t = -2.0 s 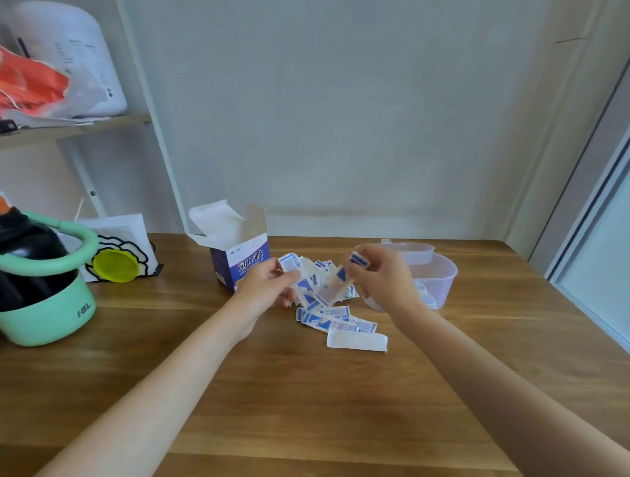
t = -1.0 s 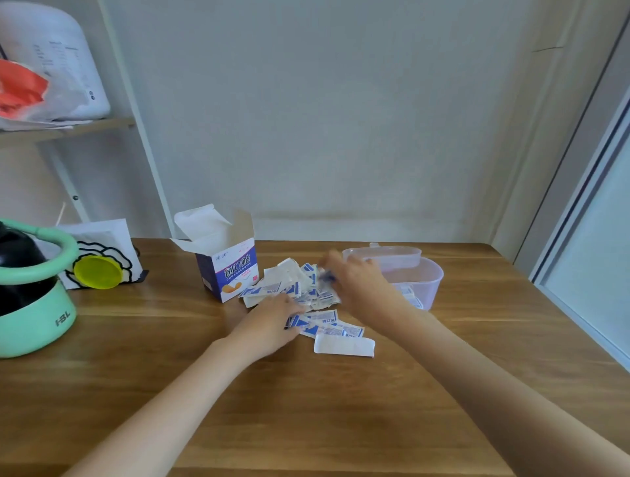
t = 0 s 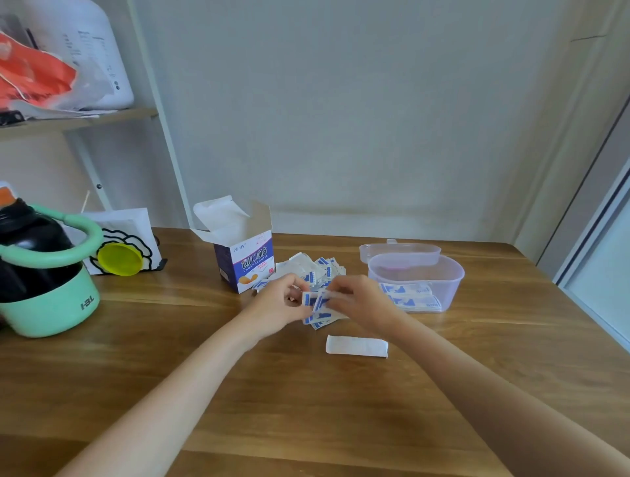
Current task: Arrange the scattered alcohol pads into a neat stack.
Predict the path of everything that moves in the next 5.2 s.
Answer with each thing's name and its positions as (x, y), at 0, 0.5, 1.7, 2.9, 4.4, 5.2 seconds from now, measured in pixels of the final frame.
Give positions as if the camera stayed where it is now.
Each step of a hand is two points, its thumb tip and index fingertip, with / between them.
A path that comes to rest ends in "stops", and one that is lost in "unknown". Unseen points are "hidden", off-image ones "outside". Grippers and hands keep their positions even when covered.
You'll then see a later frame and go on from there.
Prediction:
bunch of blue and white pads: (320, 303) (339, 307) (372, 311) (331, 303) (344, 323) (411, 268)
single white wrapped pad: (356, 346) (356, 346) (363, 345) (330, 325) hidden hidden
left hand: (317, 309)/(313, 294) (322, 303)/(323, 296) (360, 336)/(353, 331) (320, 304)/(320, 309) (325, 314)/(340, 293) (389, 251)/(394, 255)
right hand: (327, 296)/(325, 296) (363, 292)/(355, 290) (384, 312)/(386, 316) (344, 297)/(341, 297) (369, 319)/(353, 312) (433, 262)/(427, 256)

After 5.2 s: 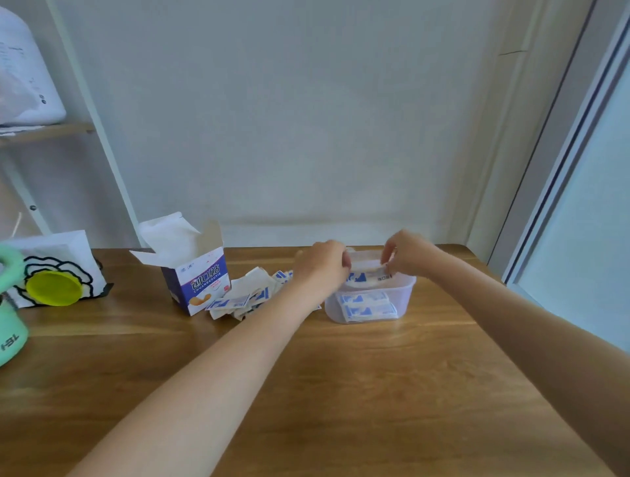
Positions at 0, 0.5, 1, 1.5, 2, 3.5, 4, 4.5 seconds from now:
bunch of blue and white pads: (366, 276) (372, 301) (372, 305) (367, 308) stops
bunch of blue and white pads: hidden hidden hidden hidden hidden (286, 316) (276, 340) (291, 336)
left hand: (342, 261)/(348, 265) (370, 267)/(351, 283) (368, 273)/(359, 279) (369, 266)/(358, 272) (221, 307)/(233, 283) (256, 326)/(256, 326) (251, 321)/(269, 306) (257, 325)/(262, 313)
right hand: (386, 269)/(381, 264) (395, 279)/(395, 279) (381, 282)/(394, 294) (385, 276)/(397, 289) (255, 302)/(247, 283) (287, 309)/(285, 327) (280, 328)/(274, 325) (296, 332)/(289, 330)

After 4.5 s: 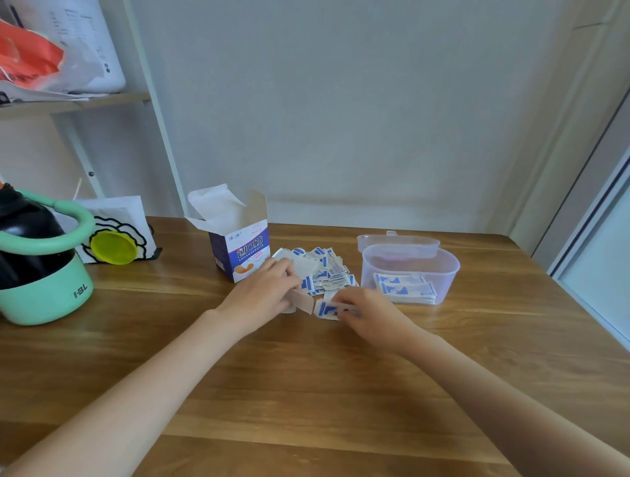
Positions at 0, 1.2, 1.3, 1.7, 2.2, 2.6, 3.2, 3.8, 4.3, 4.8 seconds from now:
bunch of blue and white pads: (331, 309) (338, 312) (345, 313) (335, 311) (341, 292) (354, 282) (356, 262) (364, 303) (336, 317) (361, 325)
left hand: (299, 295)/(303, 285) (325, 312)/(324, 293) (313, 309)/(315, 296) (321, 304)/(321, 297) (292, 278)/(294, 278) (286, 262)/(288, 262) (342, 300)/(341, 298) (328, 298)/(321, 296) (342, 324)/(337, 305) (351, 325)/(357, 319)
right hand: (337, 305)/(329, 303) (333, 300)/(328, 301) (338, 301)/(335, 301) (331, 304)/(332, 310) (337, 284)/(330, 281) (347, 274)/(335, 270) (353, 259)/(347, 258) (354, 303)/(345, 305) (361, 314)/(341, 294) (380, 319)/(375, 319)

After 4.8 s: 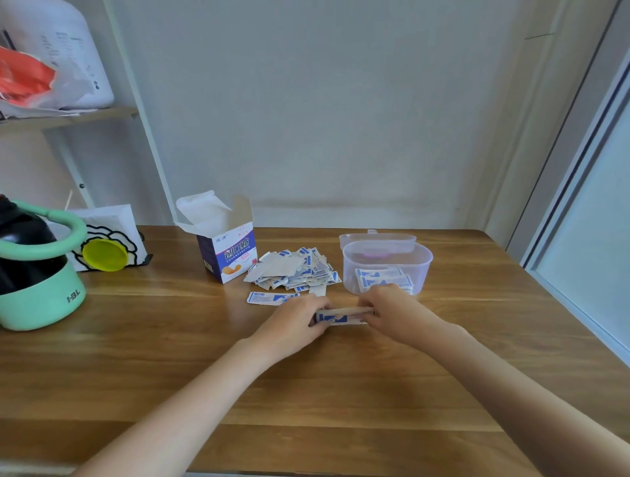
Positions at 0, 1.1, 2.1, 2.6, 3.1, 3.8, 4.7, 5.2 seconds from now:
bunch of blue and white pads: (342, 316) (338, 317) (383, 272) (384, 274) stops
bunch of blue and white pads: hidden hidden hidden hidden hidden hidden (297, 274) (316, 269)
left hand: (333, 316)/(338, 311) (316, 308)/(323, 302) (368, 256)/(364, 257) unknown
right hand: (360, 309)/(356, 310) (364, 316)/(346, 305) (393, 258)/(397, 268) unknown

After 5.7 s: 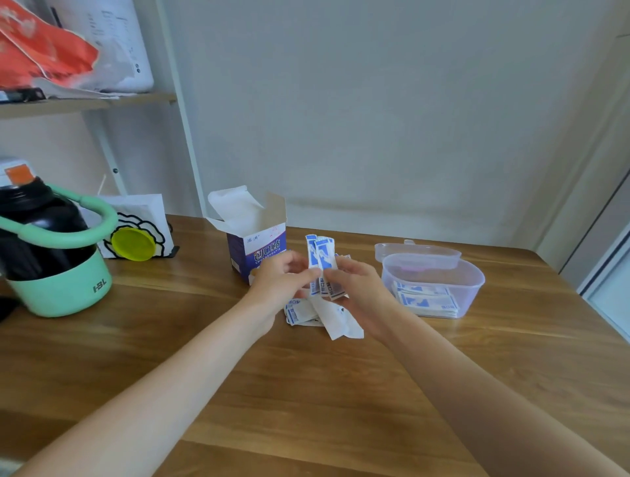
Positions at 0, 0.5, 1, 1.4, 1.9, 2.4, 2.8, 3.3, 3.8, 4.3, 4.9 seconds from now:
bunch of blue and white pads: (323, 264) (353, 302) (377, 324) (367, 308) (371, 320) (372, 298) (371, 332) (376, 336) (388, 344) (399, 346) (398, 335)
left hand: (318, 266)/(316, 260) (338, 299)/(321, 286) (330, 300)/(319, 294) (340, 315)/(324, 303) (345, 291)/(342, 287) (345, 287)/(349, 283) (352, 333)/(353, 311) (359, 328)/(358, 316) (361, 322)/(375, 311) (363, 323)/(374, 307) (357, 315)/(361, 300)
right hand: (326, 271)/(314, 266) (370, 300)/(363, 295) (393, 319)/(377, 302) (376, 304)/(374, 308) (360, 314)/(348, 314) (383, 296)/(377, 280) (383, 326)/(370, 311) (394, 332)/(381, 316) (406, 334)/(389, 320) (411, 330)/(395, 328) (414, 326)/(400, 314)

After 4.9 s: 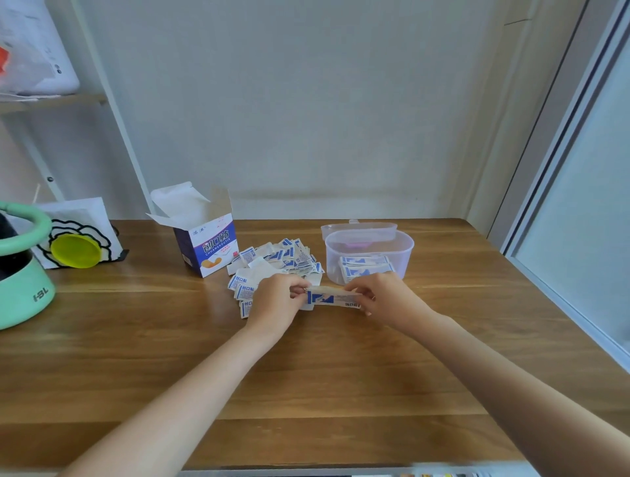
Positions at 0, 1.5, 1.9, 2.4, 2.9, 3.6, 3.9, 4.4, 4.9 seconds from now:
bunch of blue and white pads: (333, 298) (372, 263) stops
bunch of blue and white pads: hidden hidden hidden (261, 285) (275, 281) (286, 264) (291, 258) (287, 253) (271, 249)
left hand: (304, 290)/(308, 276) (349, 251)/(346, 253) (352, 221)/(351, 228) (261, 303)/(258, 273) (264, 298)/(258, 282) (261, 272)/(254, 268) (275, 269)/(269, 267) (296, 260)/(293, 251) (290, 275)/(308, 262)
right hand: (355, 292)/(343, 284) (396, 241)/(395, 248) (389, 229)/(391, 235) (251, 306)/(285, 278) (302, 269)/(310, 270) (299, 263)/(301, 267) (304, 256)/(312, 225) (302, 252)/(297, 254) (277, 249)/(271, 236)

